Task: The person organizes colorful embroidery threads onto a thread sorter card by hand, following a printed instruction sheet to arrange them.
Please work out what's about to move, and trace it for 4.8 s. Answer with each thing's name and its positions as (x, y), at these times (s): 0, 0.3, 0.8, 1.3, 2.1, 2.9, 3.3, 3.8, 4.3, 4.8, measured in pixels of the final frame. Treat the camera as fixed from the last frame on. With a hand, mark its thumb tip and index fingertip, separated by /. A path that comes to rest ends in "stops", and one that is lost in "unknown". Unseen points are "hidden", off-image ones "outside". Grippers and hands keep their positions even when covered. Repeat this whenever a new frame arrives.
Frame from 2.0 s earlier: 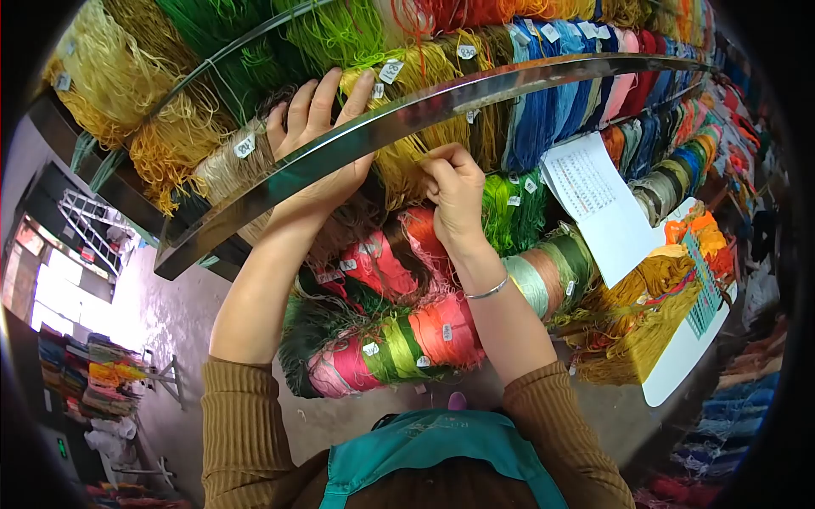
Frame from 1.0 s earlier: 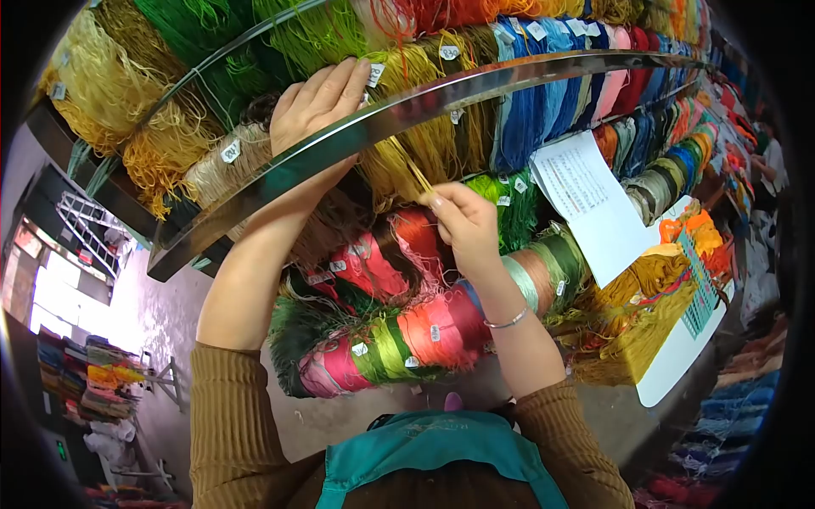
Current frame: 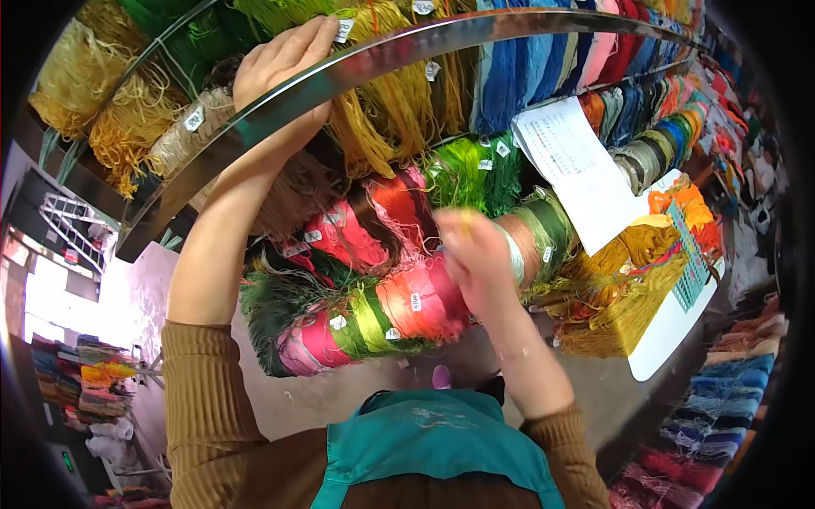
golden yellow thread bunch: (466, 224) (445, 168) (423, 125) (411, 134) (541, 383) (441, 151) (442, 133) (437, 124) (428, 131) (517, 316)
right hand: (447, 236)/(441, 219) (359, 125)/(364, 122) (393, 143)/(397, 143) (410, 146)/(415, 144) (571, 448)/(566, 447) (358, 119)/(366, 119) (383, 126)/(384, 128) (398, 137)/(404, 134) (397, 142)/(393, 141) (546, 366)/(549, 373)

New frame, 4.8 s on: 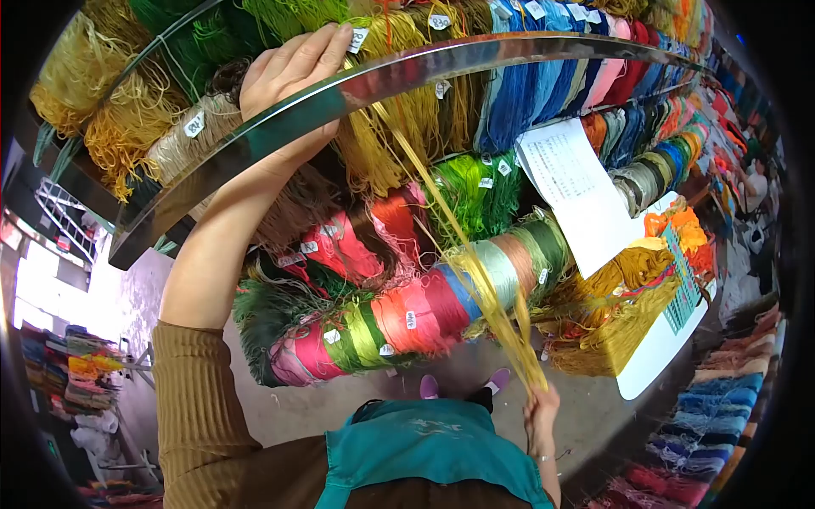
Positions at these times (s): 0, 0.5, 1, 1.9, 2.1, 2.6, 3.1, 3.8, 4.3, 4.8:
golden yellow thread bunch: (509, 333) (528, 353) (446, 175) (464, 215) (468, 218) (473, 233) (530, 406) (449, 179) (425, 141) (445, 171)
left hand: (333, 71)/(351, 30) (341, 68)/(363, 28) (329, 70)/(347, 28) (349, 65)/(362, 27) (355, 63)/(365, 26) (354, 61)/(365, 27) (347, 67)/(367, 29) (331, 67)/(352, 27) stops
right hand: (536, 383)/(539, 390) (518, 352)/(522, 355) (360, 135)/(371, 139) (382, 149)/(374, 150) (385, 150)/(373, 152) (415, 208)/(404, 210) (547, 467)/(543, 470) (364, 133)/(377, 130) (387, 146)/(386, 149) (372, 136)/(376, 136)

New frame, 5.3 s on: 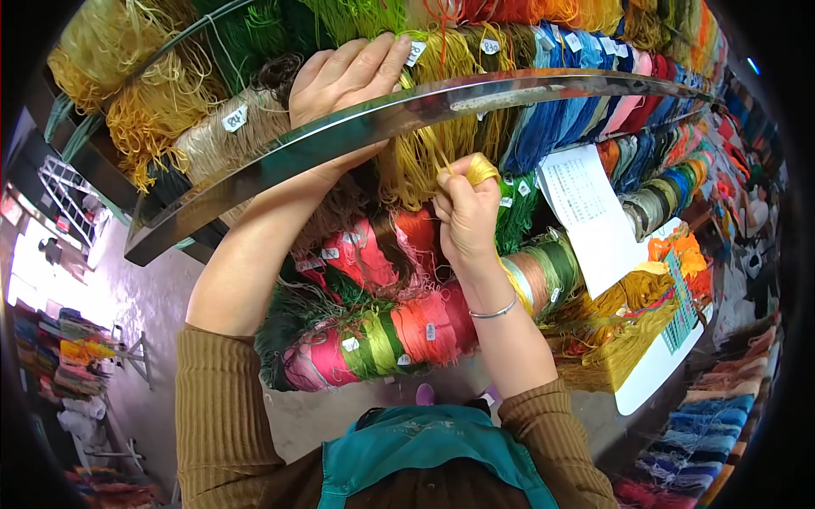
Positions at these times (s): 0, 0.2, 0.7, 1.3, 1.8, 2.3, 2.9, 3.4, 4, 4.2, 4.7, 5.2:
golden yellow thread bunch: (481, 169) (476, 175) (487, 239) (517, 419) (504, 201) (493, 179) (492, 191) (531, 371) (541, 456) (552, 408) (603, 470) (627, 446)
left hand: (386, 79)/(411, 41) (387, 81)/(411, 41) (394, 84)/(407, 44) (406, 80)/(430, 44) (388, 78)/(413, 42) (394, 88)/(406, 44) (389, 83)/(409, 42) (426, 90)/(420, 48) (427, 183)/(442, 147) (487, 343)/(513, 329) (588, 471)/(595, 463) (664, 469)/(656, 478)
right hand: (443, 174)/(451, 176) (441, 179)/(448, 178) (462, 234)/(452, 237) (533, 447)/(529, 450) (417, 178)/(434, 157) (445, 175)/(449, 181) (458, 187)/(447, 189) (541, 417)/(541, 419) (545, 428)/(541, 434) (560, 426)/(552, 433) (611, 481)/(602, 485) (607, 464)/(605, 466)

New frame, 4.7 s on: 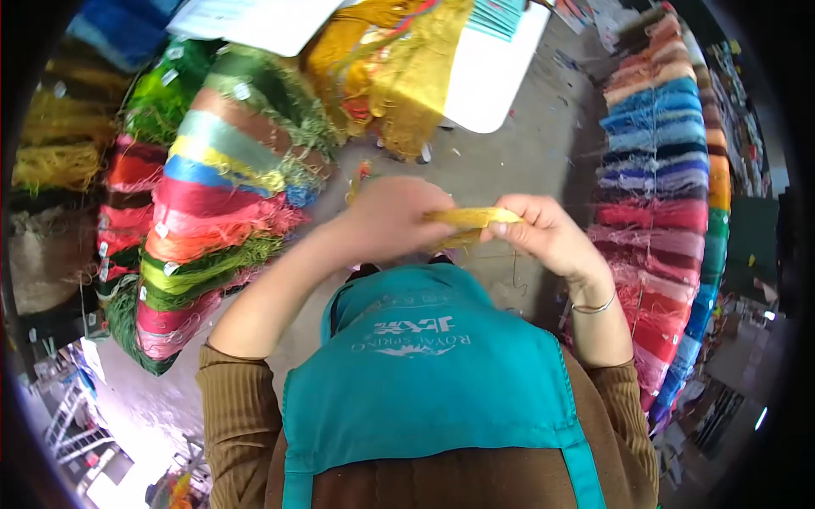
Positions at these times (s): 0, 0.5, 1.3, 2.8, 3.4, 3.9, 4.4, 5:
golden yellow thread bunch: (469, 219) (500, 164) (422, 90) (540, 52) (503, 56) (485, 65) (484, 69) (492, 72)
left hand: (445, 233)/(451, 215) (565, 158)/(568, 186) (370, 76)/(382, 26) (548, 43)/(515, 36) (528, 48)/(480, 41) (504, 52)/(457, 51) (503, 56)/(460, 49) (509, 58)/(467, 52)
right hand: (495, 228)/(487, 241) (532, 201)/(533, 205) (529, 144)/(527, 146) (543, 44)/(539, 46) (520, 42)/(517, 40) (509, 46)/(509, 44) (508, 48)/(505, 48) (511, 52)/(509, 52)

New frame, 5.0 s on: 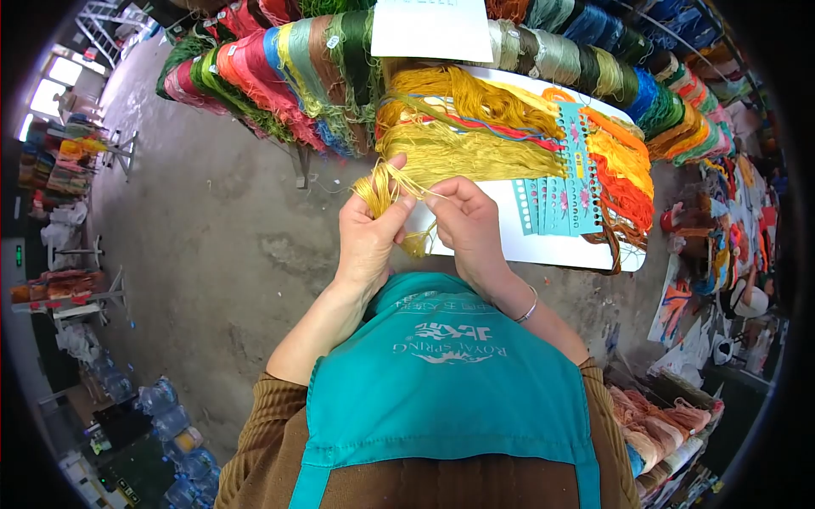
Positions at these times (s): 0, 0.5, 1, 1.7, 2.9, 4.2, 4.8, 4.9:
golden yellow thread bunch: (382, 188) (381, 189) (377, 187) (403, 216) (380, 197) (375, 197) (373, 201) (382, 208)
left hand: (411, 198)/(398, 160) (409, 199)/(399, 163) (401, 196)/(397, 165) (383, 183)/(421, 171) (410, 211)/(409, 174) (403, 211)/(401, 176) (388, 204)/(398, 181) (387, 224)/(404, 216)
right hand: (431, 200)/(430, 200) (431, 201)/(431, 201) (425, 208)/(424, 206) (425, 199)/(417, 202) (419, 216)/(419, 212) (421, 213)/(424, 210) (426, 214)/(425, 211) (433, 231)/(434, 232)

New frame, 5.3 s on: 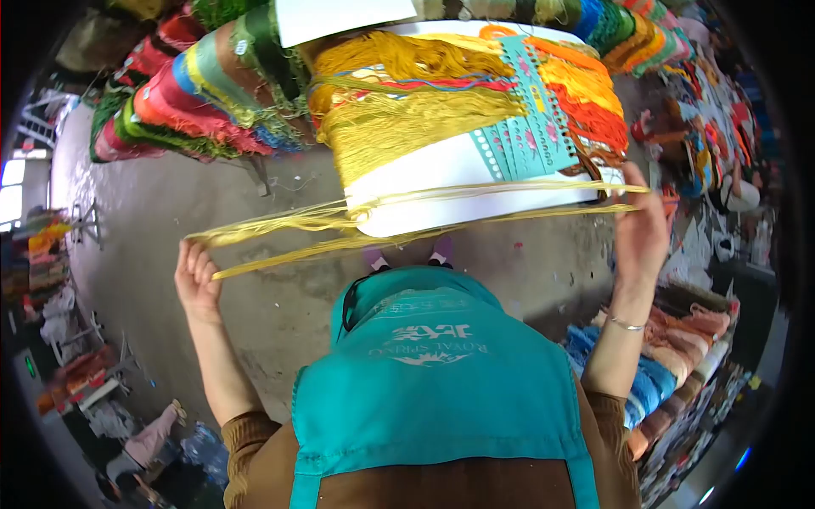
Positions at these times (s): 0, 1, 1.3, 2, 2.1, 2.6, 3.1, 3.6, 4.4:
golden yellow thread bunch: (261, 232) (312, 200) (500, 51) (549, 74) (526, 74) (466, 172) (457, 177) (466, 165) (414, 177)
thin golden yellow thread strands: (560, 197) (691, 99) (675, 46) (644, 82) (621, 86) (597, 124) (584, 138) stops
left hand: (183, 242)/(186, 255) (218, 188)/(236, 141) (550, 50)/(540, 34) (599, 84)/(594, 76) (583, 82)/(571, 60) (513, 151)/(506, 149) (507, 163)/(505, 163) (403, 156)/(420, 147) (474, 141)/(472, 140)
right hand: (644, 200)/(636, 197) (726, 56)/(724, 74) (669, 28)/(669, 48) (632, 46)/(629, 67) (605, 60)/(607, 73) (523, 163)/(533, 158) (514, 179)/(494, 147) (501, 132)/(498, 129) (492, 127)/(492, 123)

